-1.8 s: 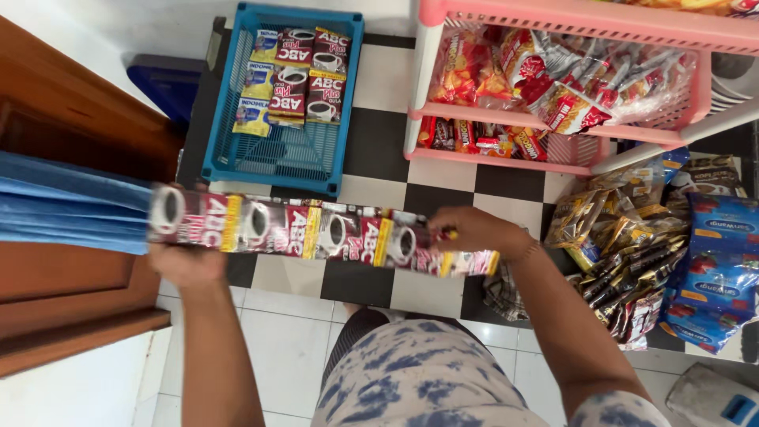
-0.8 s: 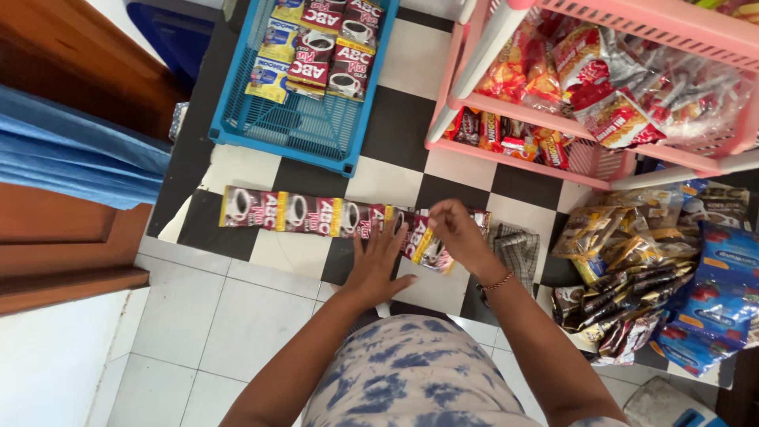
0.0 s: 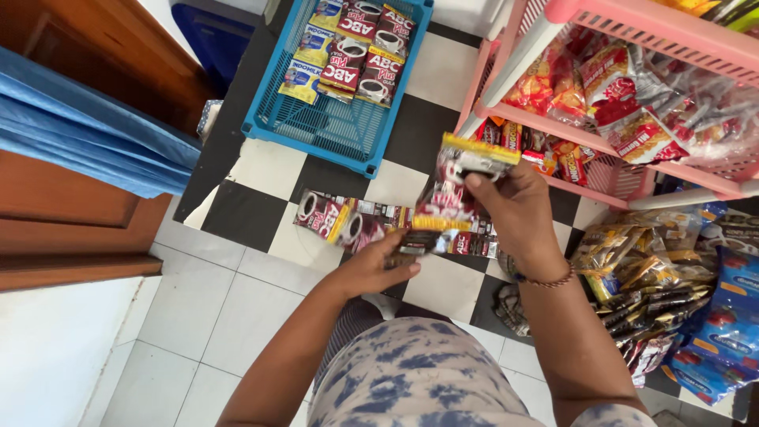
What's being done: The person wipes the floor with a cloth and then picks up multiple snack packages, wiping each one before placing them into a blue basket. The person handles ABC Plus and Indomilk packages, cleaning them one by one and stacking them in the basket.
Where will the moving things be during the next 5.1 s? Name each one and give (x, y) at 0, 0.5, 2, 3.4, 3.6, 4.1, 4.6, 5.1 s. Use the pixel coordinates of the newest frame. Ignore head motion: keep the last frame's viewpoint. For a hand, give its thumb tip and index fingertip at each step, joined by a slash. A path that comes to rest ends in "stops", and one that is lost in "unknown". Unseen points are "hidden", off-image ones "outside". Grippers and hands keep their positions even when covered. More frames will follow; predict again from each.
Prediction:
maroon ABC Plus coffee sachet strip: (433, 222) (430, 231) (475, 209) (468, 247) (472, 243) (484, 232) (513, 214) (471, 251)
left hand: (416, 269)/(418, 232) (419, 232)/(428, 213) (444, 253)/(442, 205) (402, 227)/(453, 229) (433, 246)/(437, 211) (466, 274)/(452, 188) (426, 231)/(462, 218) (463, 277)/(435, 177)
right hand: (473, 184)/(475, 169) (483, 263)/(447, 249) (479, 231)/(495, 189) (494, 260)/(506, 237) (517, 259)/(511, 265) (473, 281)/(509, 185) (505, 229)/(560, 166) (517, 263)/(518, 212)

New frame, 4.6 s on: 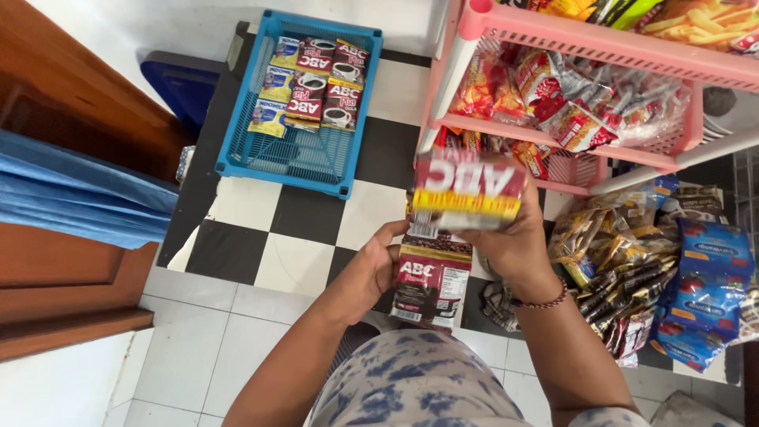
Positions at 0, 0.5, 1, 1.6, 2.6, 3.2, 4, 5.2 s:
maroon ABC Plus coffee sachet strip: (457, 213) (422, 252) (449, 244) (472, 213) (422, 247) (472, 213) (418, 284) (245, 127)
left hand: (377, 240)/(418, 224) (414, 276)/(383, 189) (448, 301)/(389, 190) (428, 271)/(425, 246) (400, 269)/(383, 196) (416, 261)/(426, 235) (377, 244)/(398, 226) (217, 144)/(203, 131)
right hand: (452, 228)/(488, 164) (466, 258)/(457, 210) (447, 283)/(485, 185) (483, 221)/(522, 166) (452, 281)/(448, 240) (482, 230)/(509, 175) (450, 342)/(438, 288) (236, 134)/(260, 92)

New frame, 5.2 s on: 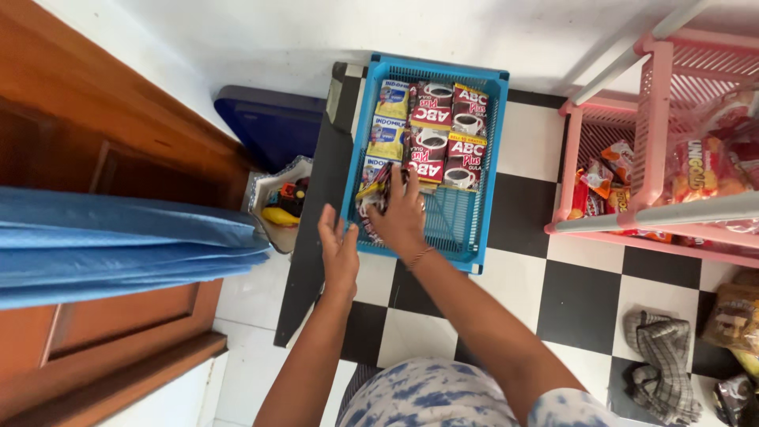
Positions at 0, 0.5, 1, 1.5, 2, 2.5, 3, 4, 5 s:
maroon ABC Plus coffee sachet strip: outside outside outside outside outside outside outside outside (555, 311)
gray checked cloth: (662, 362) (662, 362) (662, 362) (662, 362) (662, 362) (662, 362) (662, 362) (662, 362) (717, 408)
left hand: (353, 227)/(329, 206) (368, 214)/(355, 194) (376, 203)/(366, 175) (337, 214)/(323, 195) (369, 238)/(339, 215) (607, 343)/(594, 291) outside outside (592, 363)/(591, 322)
right hand: (368, 210)/(398, 164) (382, 217)/(404, 188) (388, 231)/(394, 242) (385, 223)/(428, 192) (420, 245)/(455, 208) (633, 331)/(650, 310) outside outside (705, 408)/(730, 362)

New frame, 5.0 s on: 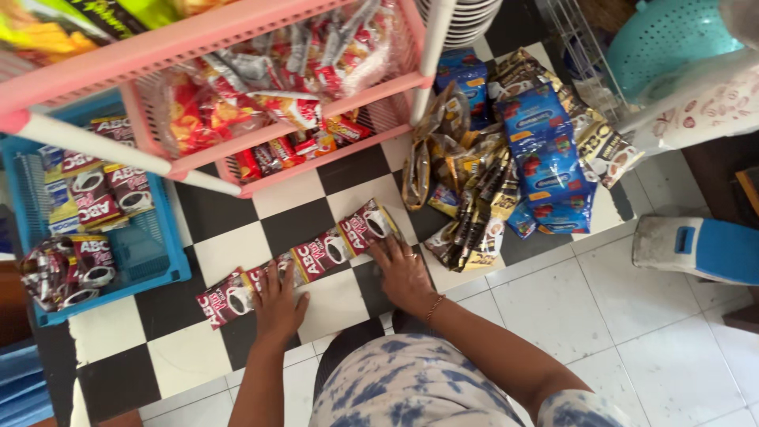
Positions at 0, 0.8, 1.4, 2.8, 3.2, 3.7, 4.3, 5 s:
maroon ABC Plus coffee sachet strip: (302, 261) (318, 255) (308, 258) (327, 245) (329, 246) (318, 252) (309, 250) (311, 258)
gray checked cloth: (401, 270) (264, 273) (294, 259) (279, 260) (279, 260) (284, 255) (297, 243) (293, 252)
left hand: (307, 293)/(289, 262) (302, 316)/(285, 289) (304, 315)/(291, 289) (247, 291)/(234, 273) (252, 310)/(244, 298) (224, 300)/(222, 307) (226, 327)/(222, 327) (251, 353)/(229, 329)
right hand: (382, 279)/(372, 234) (295, 293)/(264, 277) (326, 291)/(308, 269) (271, 290)/(242, 264) (289, 284)/(271, 279) (301, 271)/(288, 234) (312, 264)/(298, 228) (312, 249)/(298, 222)

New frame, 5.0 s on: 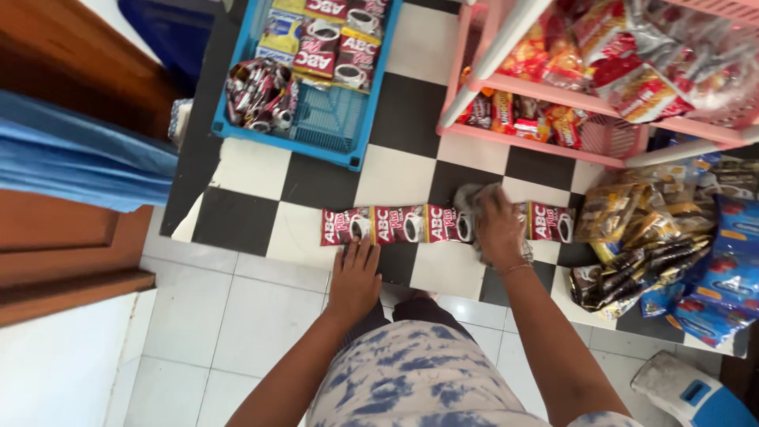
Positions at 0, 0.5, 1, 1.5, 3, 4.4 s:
maroon ABC Plus coffee sachet strip: (448, 224) (442, 227) (440, 222) (442, 223) (401, 216) (487, 236)
gray checked cloth: (484, 216) (339, 209) (355, 224) (350, 232) (520, 274) (560, 247)
left hand: (380, 277)/(375, 245) (359, 279)/(350, 245) (348, 278)/(349, 245) (346, 281)/(346, 250) (344, 244)/(337, 214) (437, 216)/(480, 213)
right hand: (476, 220)/(481, 190) (346, 229)/(334, 212) (363, 239)/(341, 220) (365, 242)/(347, 222) (523, 274)/(521, 248) (504, 206)/(516, 197)

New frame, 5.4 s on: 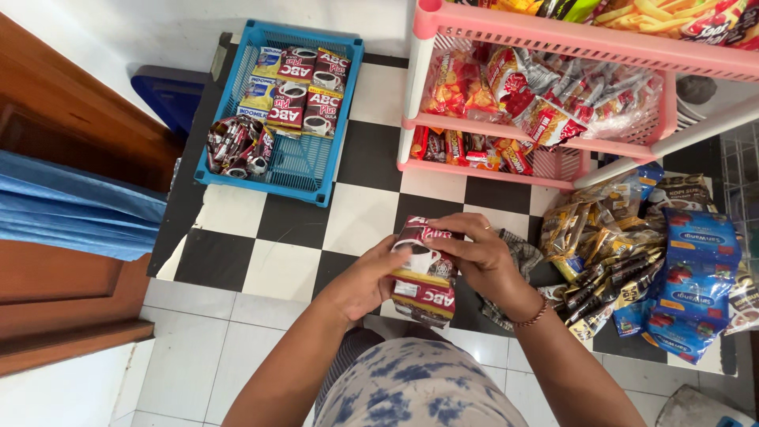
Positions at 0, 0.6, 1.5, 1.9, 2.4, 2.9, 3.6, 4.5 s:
maroon ABC Plus coffee sachet strip: (425, 268) (433, 236) (442, 248) (456, 248) (387, 249) (307, 189) (243, 55) (233, 46)
left hand: (397, 242)/(418, 238) (425, 257)/(408, 224) (433, 273)/(426, 212) (425, 253)/(432, 259) (352, 236)/(398, 246) (299, 203)/(302, 194) (258, 155)/(232, 121) (248, 141)/(236, 117)
right hand: (452, 256)/(431, 240) (445, 256)/(447, 214) (460, 265)/(469, 216) (468, 255)/(476, 220) (416, 265)/(402, 260) (314, 190)/(332, 148) (252, 72)/(258, 37) (247, 55)/(228, 18)

